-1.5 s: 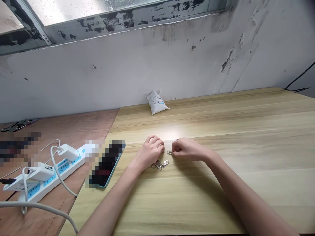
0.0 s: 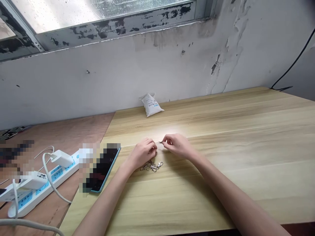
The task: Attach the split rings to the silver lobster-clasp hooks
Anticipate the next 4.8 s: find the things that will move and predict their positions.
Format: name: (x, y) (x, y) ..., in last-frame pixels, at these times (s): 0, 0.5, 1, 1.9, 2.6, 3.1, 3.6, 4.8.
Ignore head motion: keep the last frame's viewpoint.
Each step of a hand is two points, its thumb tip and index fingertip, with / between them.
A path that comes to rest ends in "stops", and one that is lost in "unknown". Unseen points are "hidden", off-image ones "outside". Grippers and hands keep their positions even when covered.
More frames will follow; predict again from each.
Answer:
silver lobster-clasp hook: (161, 142) (161, 143) (160, 145) (156, 148) (152, 151) (153, 150) (154, 144) (154, 143)
small silver split ring: hidden hidden hidden (151, 154) (151, 154) (151, 150) (151, 146) (151, 145)
left hand: (154, 148)/(156, 151) (155, 155)/(156, 156) (155, 154)/(152, 157) (148, 153)/(149, 154) (150, 156)/(151, 156) (151, 150)/(152, 150) stops
right hand: (165, 143)/(165, 145) (164, 143)/(164, 146) (163, 145)/(162, 147) (158, 149)/(158, 152) (154, 151)/(150, 153) (156, 151)/(154, 152) (157, 144)/(156, 147) (157, 143)/(155, 145)

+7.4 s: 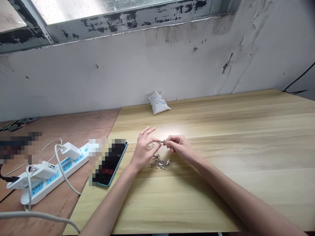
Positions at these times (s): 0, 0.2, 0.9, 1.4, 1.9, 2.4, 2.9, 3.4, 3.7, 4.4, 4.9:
silver lobster-clasp hook: (163, 142) (165, 140) (165, 153) (167, 158) (167, 158) hidden hidden hidden hidden hidden hidden
silver lobster-clasp hook: hidden hidden hidden (181, 147) (182, 149) (167, 145) (163, 141) (164, 141) (163, 142) (163, 140) (164, 138)
left hand: (160, 143)/(162, 142) (161, 142)/(162, 142) (149, 143)/(151, 139) (154, 144)/(155, 145) (155, 143)/(157, 144) (159, 144)/(159, 145) (157, 145)/(159, 145) (158, 144)/(160, 144) stops
right hand: (166, 141)/(166, 145) (166, 140)/(166, 144) (167, 152)/(167, 157) (184, 148)/(185, 148) (189, 150)/(189, 153) (169, 144)/(170, 149) (164, 140)/(163, 143) (166, 140)/(164, 142) (165, 141)/(163, 143) (165, 139)/(162, 142) (166, 137)/(164, 140)

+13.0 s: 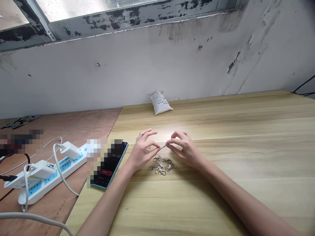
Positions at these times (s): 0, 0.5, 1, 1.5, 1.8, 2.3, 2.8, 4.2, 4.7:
silver lobster-clasp hook: hidden hidden hidden (177, 142) (176, 142) (172, 146) (167, 143) (167, 146) (165, 146)
small silver split ring: (161, 148) (158, 141) (160, 146) (161, 151) (161, 151) (161, 151) (161, 151) hidden hidden
left hand: (159, 148)/(160, 150) (157, 140)/(157, 142) (156, 144)/(156, 146) (150, 145)/(152, 141) (152, 144)/(154, 144) (158, 145)/(159, 143) (159, 143)/(162, 145) (162, 145)/(161, 146) (162, 147)/(161, 147)
right hand: (169, 144)/(165, 146) (167, 143)/(163, 144) (175, 136)/(173, 137) (180, 142)/(181, 146) (181, 141)/(183, 148) (178, 144)/(177, 148) (171, 144)/(170, 146) (168, 146)/(167, 146) (167, 144)/(165, 145)

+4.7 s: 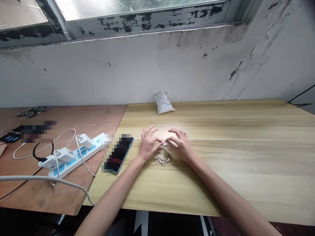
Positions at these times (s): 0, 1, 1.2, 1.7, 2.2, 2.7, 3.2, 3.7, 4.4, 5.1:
silver lobster-clasp hook: hidden hidden hidden hidden hidden (181, 139) (177, 144) (174, 142) (166, 145) (165, 144)
left hand: (163, 143)/(162, 143) (164, 143)/(164, 143) (164, 143)/(163, 141) (164, 145)/(163, 147) (151, 141)/(151, 139) (149, 137)/(150, 139) (156, 141)/(157, 143) (159, 143)/(160, 143) (159, 143)/(161, 142) (163, 145)/(163, 146)
right hand: (167, 141)/(166, 141) (166, 144)/(161, 143) (165, 145)/(160, 144) (165, 144)/(165, 149) (169, 145)/(173, 151) (183, 140)/(183, 139) (180, 144)/(180, 144) (176, 142)/(177, 143) (167, 144)/(167, 147) (165, 145)/(165, 142)

